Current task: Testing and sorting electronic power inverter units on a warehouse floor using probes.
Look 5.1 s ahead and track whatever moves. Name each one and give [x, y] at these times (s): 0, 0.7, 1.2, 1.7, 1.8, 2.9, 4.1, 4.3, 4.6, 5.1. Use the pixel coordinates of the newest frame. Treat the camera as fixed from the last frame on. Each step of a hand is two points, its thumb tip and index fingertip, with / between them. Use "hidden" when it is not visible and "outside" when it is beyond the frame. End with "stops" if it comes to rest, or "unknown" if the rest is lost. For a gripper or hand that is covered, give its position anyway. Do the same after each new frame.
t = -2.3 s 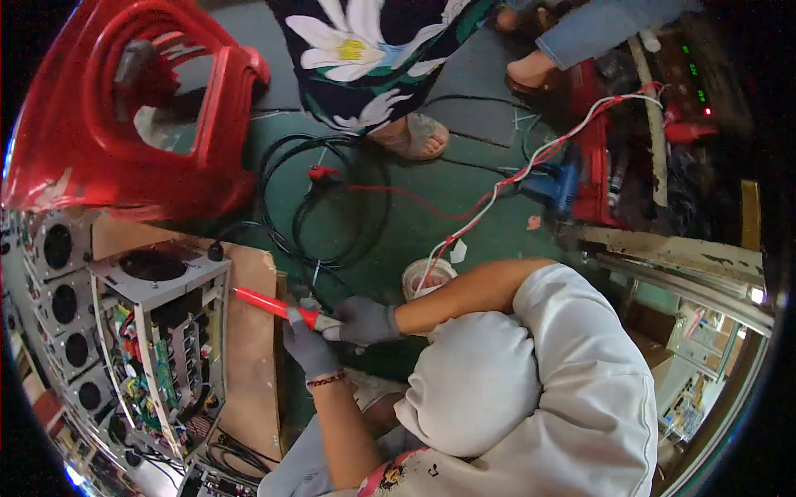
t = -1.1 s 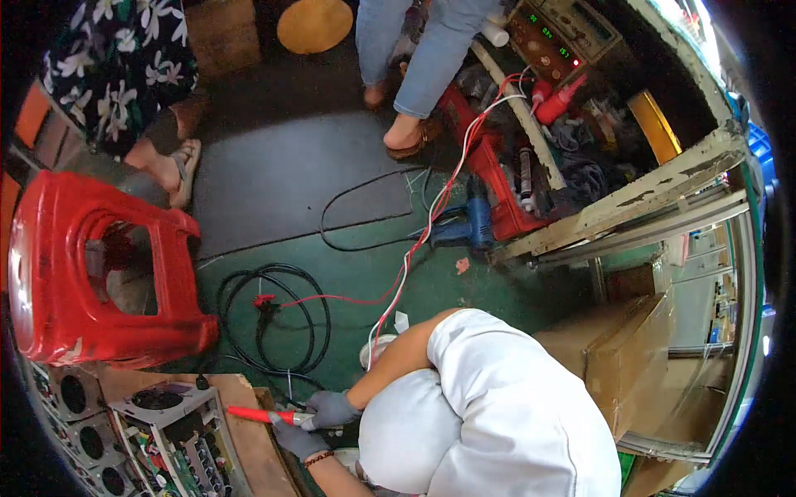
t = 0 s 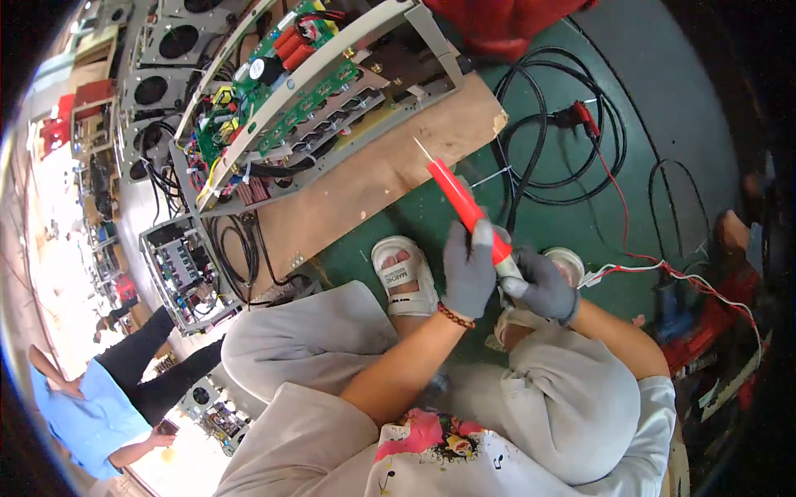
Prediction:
red high-voltage test probe: [470, 214] [407, 201] [395, 190] [398, 190] [396, 189] [427, 176] [308, 227] [305, 230] [297, 226] [297, 227]
left hand: [481, 213]/[485, 211] [397, 195]/[419, 195] [387, 175]/[409, 191] [392, 170]/[409, 188] [391, 168]/[407, 185] [433, 179]/[444, 175] [309, 218]/[327, 220] [318, 206]/[334, 209] stops
right hand: [506, 286]/[499, 275] [435, 284]/[435, 261] [414, 267]/[426, 260] [411, 264]/[423, 255] [411, 264]/[425, 254] [460, 274]/[461, 277] [337, 287]/[343, 271] [330, 283]/[339, 278] [318, 279]/[331, 274] [319, 280]/[330, 273]

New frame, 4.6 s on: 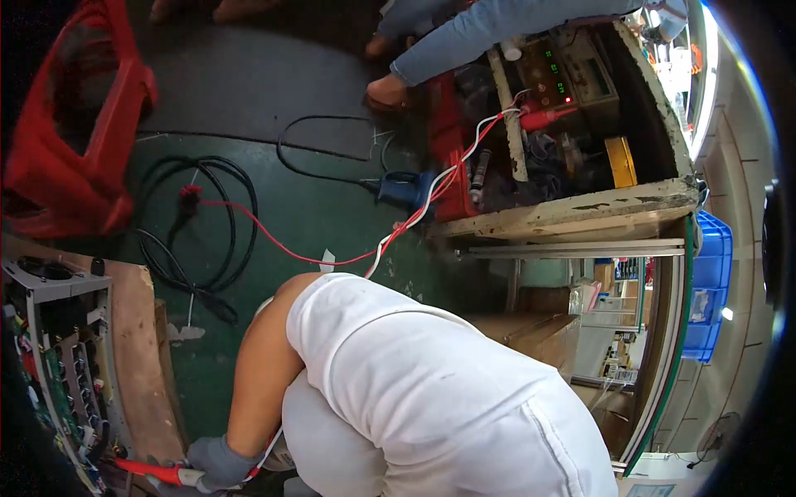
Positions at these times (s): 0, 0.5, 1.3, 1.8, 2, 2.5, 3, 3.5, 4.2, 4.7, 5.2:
red high-voltage test probe: [159, 472] [161, 474] [162, 474] [232, 365] [296, 220] [195, 168] [232, 202] [430, 256] [472, 240] [462, 299] [397, 291]
open-frame power inverter unit: [65, 367] [65, 367] [65, 367] [65, 367] [65, 367] [63, 369] [72, 364] [144, 260] [196, 222] [245, 249] [210, 237]
red alligator clip with lead: [190, 193] [190, 193] [190, 193] [190, 193] [190, 193] [197, 189] [287, 210] [395, 237] [417, 233] [423, 276] [373, 274]
left hand: [152, 445]/[162, 436] [151, 448]/[161, 436] [159, 458]/[168, 443] [259, 409]/[241, 399] [116, 434]/[87, 435] [53, 374]/[52, 409] [61, 374]/[69, 420] [142, 237]/[107, 288] [308, 187]/[271, 202] [307, 254]/[255, 262] [192, 198]/[149, 262]
right hand: [207, 488]/[211, 477] [208, 488]/[210, 477] [207, 489]/[207, 479] [266, 370]/[254, 355] [280, 265]/[280, 248] [207, 196]/[217, 180] [247, 225]/[249, 210] [387, 254]/[395, 248] [424, 260]/[429, 249] [416, 287]/[425, 272] [369, 288]/[378, 280]

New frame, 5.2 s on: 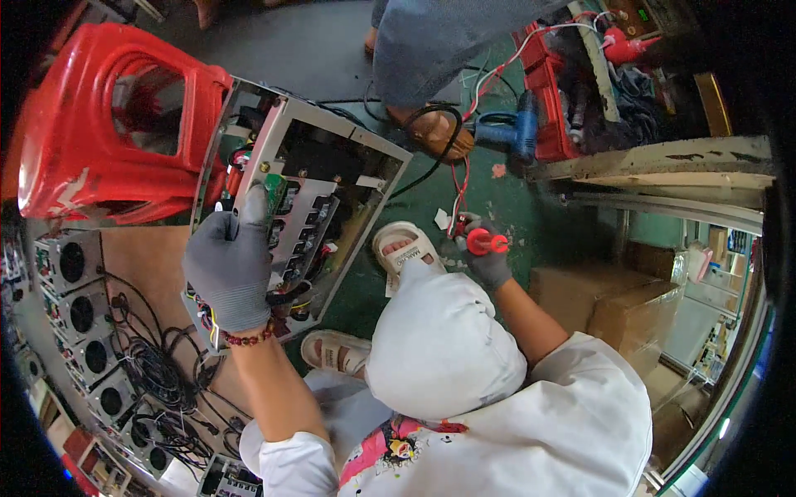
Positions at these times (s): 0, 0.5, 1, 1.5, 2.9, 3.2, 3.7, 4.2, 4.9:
red high-voltage test probe: [485, 242] [511, 234] [554, 225] [522, 242] [432, 212] [457, 200] [449, 206] [440, 217] [446, 217]
open-frame power inverter unit: [292, 209] [339, 198] [350, 204] [326, 166] [340, 227] stops
red alligator clip with lead: [459, 226] [484, 219] [514, 218] [489, 222] [403, 274] [383, 262] [379, 263] [359, 268] [351, 264]
left hand: [260, 191]/[238, 238] [387, 187]/[346, 206] [427, 180]/[392, 198] [357, 150]/[329, 174] [412, 262]/[408, 252] [380, 262]/[395, 269] [383, 271]/[386, 262] [368, 267]/[373, 265] [350, 260]/[363, 257]
right hand: [458, 239]/[466, 231] [478, 233]/[485, 223] [510, 229]/[517, 223] [484, 237]/[492, 222] [425, 271]/[417, 256] [441, 247]/[438, 242] [437, 249]/[433, 241] [429, 257]/[425, 247] [442, 255]/[438, 249]

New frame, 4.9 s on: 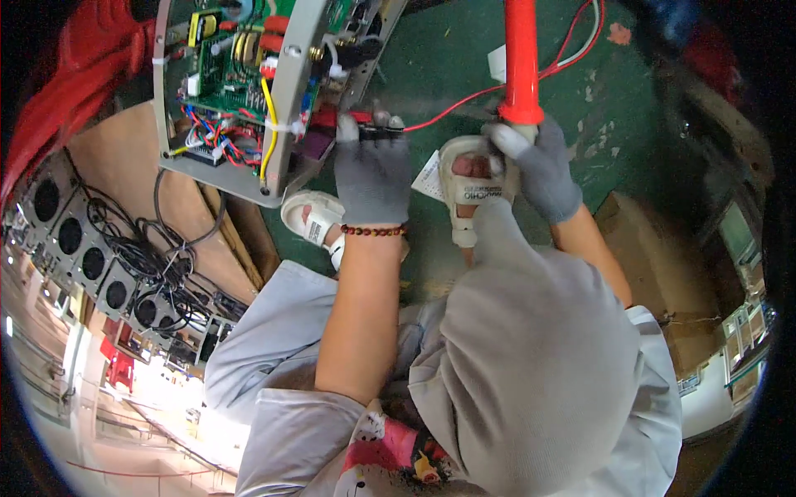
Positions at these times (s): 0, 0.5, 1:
red high-voltage test probe: [521, 72] [529, 90] [483, 69]
left hand: [332, 117]/[359, 109] [436, 170]/[441, 160] [457, 183]/[463, 169]
right hand: [497, 138]/[493, 121] [578, 156]/[591, 125] [551, 139]/[563, 109]

